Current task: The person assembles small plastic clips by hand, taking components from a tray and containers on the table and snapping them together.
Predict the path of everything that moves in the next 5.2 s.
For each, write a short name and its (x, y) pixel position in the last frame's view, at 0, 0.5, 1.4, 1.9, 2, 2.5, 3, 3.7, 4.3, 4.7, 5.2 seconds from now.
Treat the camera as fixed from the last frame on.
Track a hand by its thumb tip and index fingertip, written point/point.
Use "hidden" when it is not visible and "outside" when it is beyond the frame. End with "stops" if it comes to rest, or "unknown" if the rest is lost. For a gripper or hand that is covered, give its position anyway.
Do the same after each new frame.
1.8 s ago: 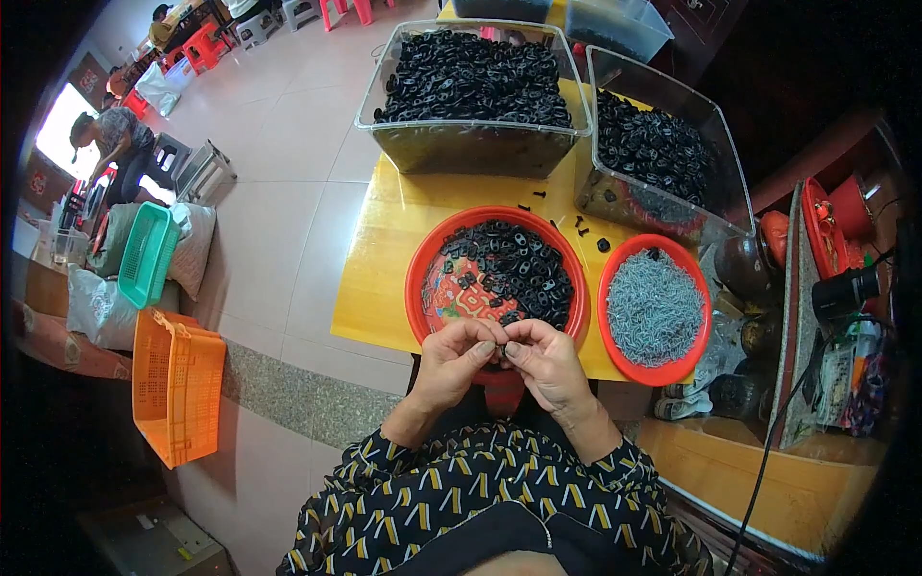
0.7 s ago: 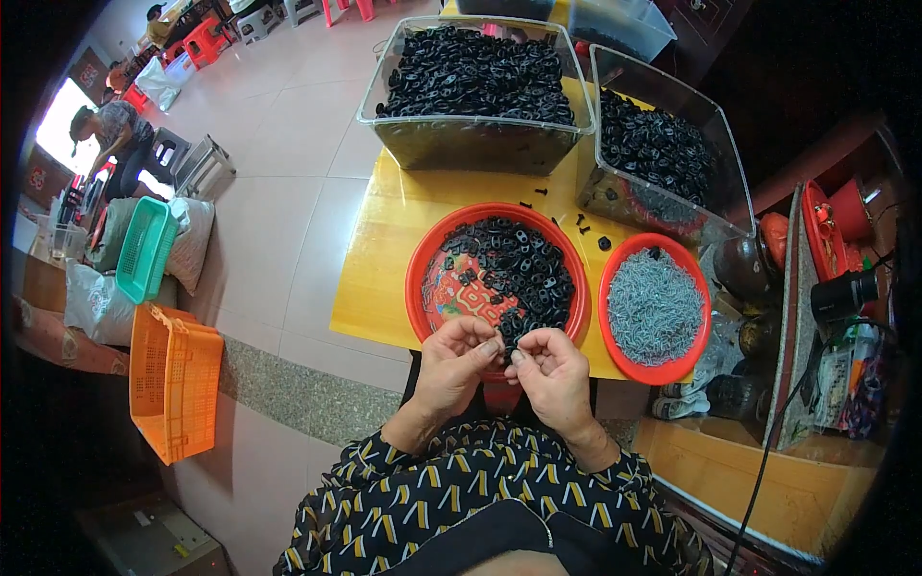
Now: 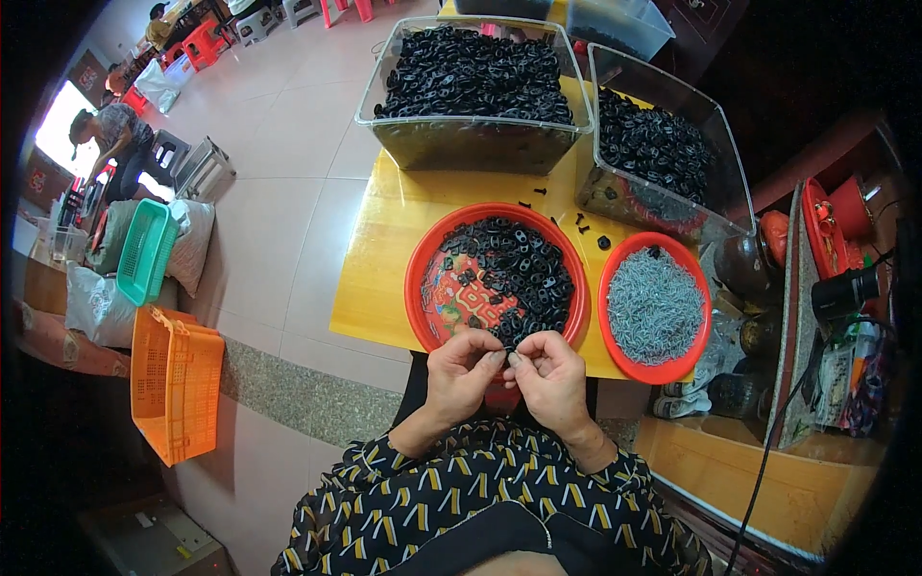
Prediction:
small black plastic clip: (507, 356) (514, 348) (528, 348) (551, 345) (547, 348) (541, 335) (521, 334) (517, 341) (517, 344) (516, 347) (517, 356)
black plastic clip half: hidden hidden hidden hidden hidden (515, 331) (506, 340) (498, 338) (507, 342) (510, 346) (514, 356)
left hand: (499, 354)/(499, 346) (505, 347)/(508, 333) (520, 349)/(524, 348) (498, 269)/(499, 252) (497, 270)/(497, 253) (508, 333)/(515, 323) (504, 350)/(509, 334) (492, 344)/(496, 324) (503, 351)/(510, 328) (506, 352)/(514, 333) (506, 362)/(517, 343)
right hand: (515, 357)/(519, 351) (523, 346)/(527, 340) (533, 349)/(533, 348) (556, 345)/(554, 345) (553, 347)/(551, 347) (546, 337)/(545, 332) (526, 334)/(527, 329) (523, 339)/(524, 337) (522, 345)/(526, 342) (519, 348)/(522, 344) (527, 358)/(521, 348)

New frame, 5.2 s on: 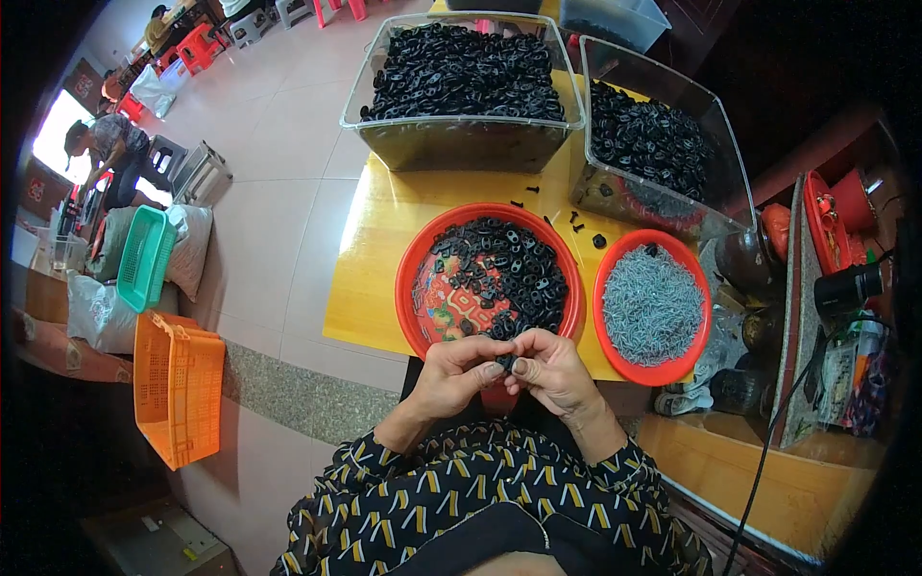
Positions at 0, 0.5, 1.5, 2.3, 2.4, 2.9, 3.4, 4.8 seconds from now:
small black plastic clip: hidden hidden hidden hidden (505, 299) (511, 342) (513, 352) (519, 342)
left hand: (497, 367)/(509, 347) (501, 362)/(511, 342) (459, 356)/(459, 336) (422, 307)/(428, 294) (424, 294)/(429, 284) (442, 290)/(440, 270) (445, 314)/(446, 267) (513, 347)/(515, 343)
right hand: (519, 362)/(513, 351) (514, 354)/(508, 344) (549, 267)/(545, 266) (514, 297)/(506, 288) (518, 302)/(512, 294) (522, 343)/(515, 335) (522, 354)/(515, 349) (525, 343)/(526, 340)

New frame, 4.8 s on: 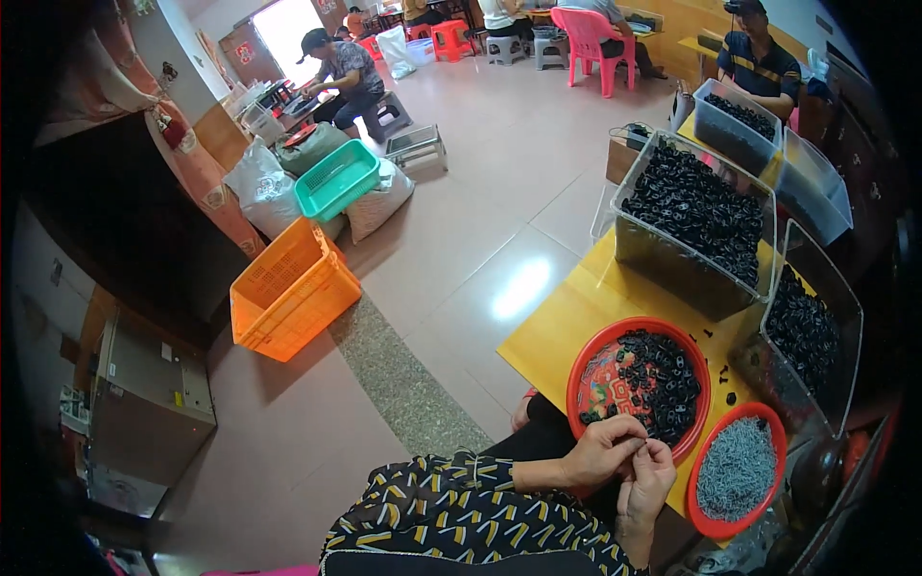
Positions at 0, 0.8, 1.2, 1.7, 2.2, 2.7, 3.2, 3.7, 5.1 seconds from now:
left hand: (639, 443)/(642, 440) (627, 437)/(631, 438) (626, 439)/(630, 439) (626, 446)/(628, 447) (631, 453)/(625, 457) (633, 454)/(629, 457) (631, 454)/(632, 452) (644, 430)/(646, 419) (642, 418)/(649, 413)
right hand: (644, 446)/(646, 444) (642, 456)/(645, 450) (634, 454)/(638, 451) (632, 456)/(635, 455) (636, 459)/(635, 458) (639, 459)/(640, 456) (638, 458)/(640, 457) (653, 458)/(653, 455) (664, 449)/(665, 448)

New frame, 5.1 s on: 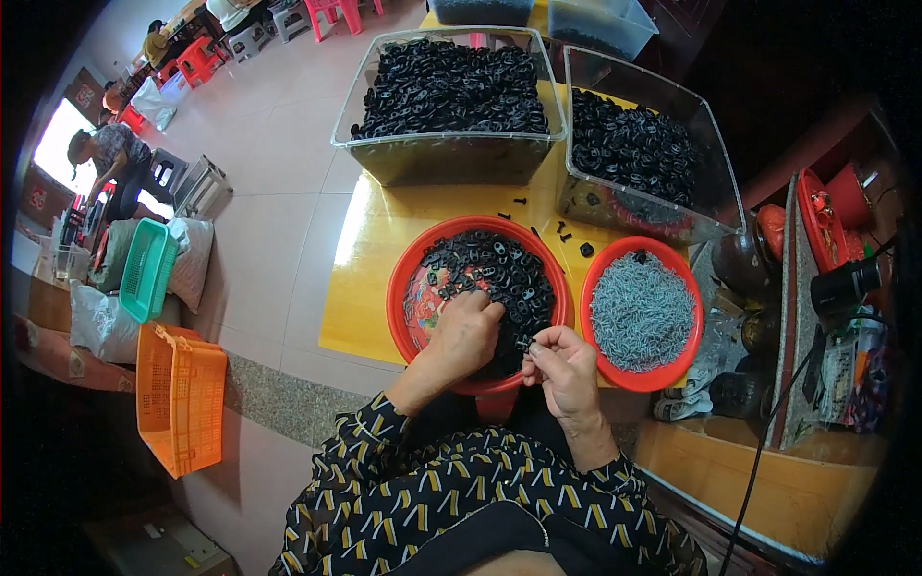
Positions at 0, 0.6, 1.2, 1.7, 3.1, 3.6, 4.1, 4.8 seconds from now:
small black plastic clip: (526, 346) (511, 341) (505, 349) (507, 358) (501, 365) (503, 365) (503, 371) (499, 361)
black plastic clip half: hidden (499, 346) (494, 350) (485, 352) (495, 365) (499, 365) (500, 371) (497, 361)
left hand: (494, 324)/(498, 316) (492, 349)/(499, 332) (489, 359)/(497, 339) (478, 357)/(487, 336) (491, 374)/(500, 354) (493, 374)/(501, 354) (493, 380)/(504, 360) (492, 368)/(499, 343)
right hand: (536, 345)/(535, 343) (523, 341)/(520, 338) (517, 349)/(514, 344) (513, 358)/(514, 356) (507, 366)/(509, 363) (508, 368)/(510, 364) (512, 373)/(505, 362) (513, 363)/(507, 358)

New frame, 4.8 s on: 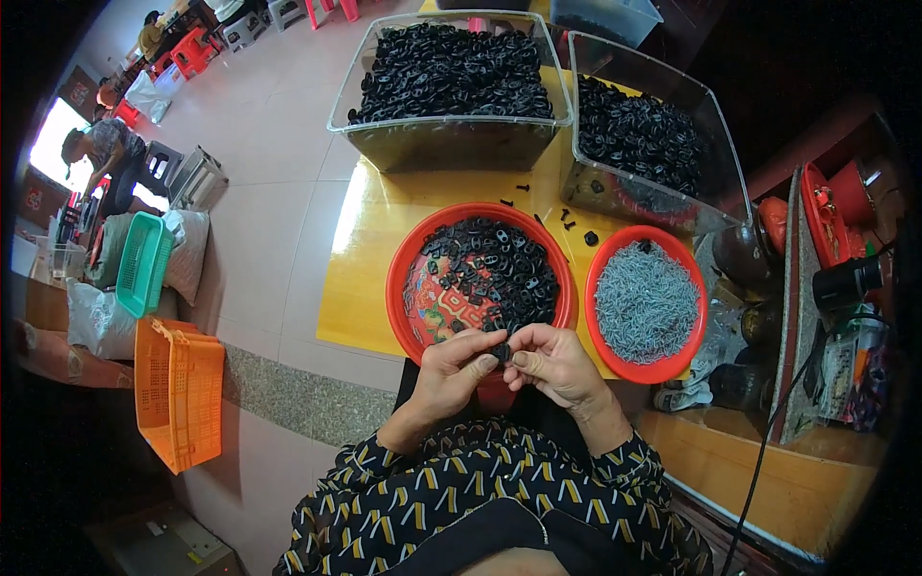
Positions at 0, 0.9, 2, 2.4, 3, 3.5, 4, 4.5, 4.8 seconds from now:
left hand: (496, 360)/(503, 334) (392, 399)/(391, 400) (347, 361)/(348, 359) (276, 286)/(279, 287) (281, 231)/(270, 231) (299, 215)/(302, 209) (346, 291)/(343, 283) (433, 332)/(431, 325) (396, 314)/(394, 302)
right hand: (517, 355)/(512, 350) (563, 320)/(553, 325) (538, 422)/(539, 420) (384, 407)/(379, 391) (281, 400)/(285, 392) (332, 444)/(335, 440) (521, 385)/(520, 379) (502, 313)/(495, 309) (505, 313)/(497, 307)

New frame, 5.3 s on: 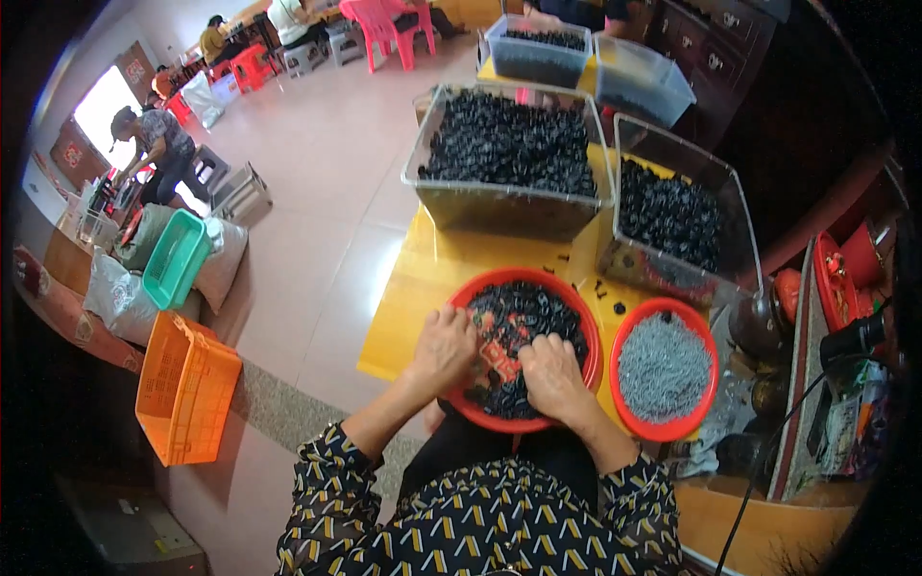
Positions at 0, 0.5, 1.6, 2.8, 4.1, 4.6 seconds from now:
small black plastic clip: hidden hidden (539, 392) (494, 374) (517, 394) (517, 401)
left hand: (474, 365)/(466, 319) (488, 367)/(484, 344) (492, 371)/(500, 356) (492, 373)/(493, 365) (503, 389)/(503, 377) (505, 399)/(505, 385)
right hand: (533, 367)/(532, 363) (534, 370)/(529, 362) (542, 397)/(541, 387) (501, 375)/(496, 370) (523, 398)/(522, 387) (520, 407)/(523, 401)

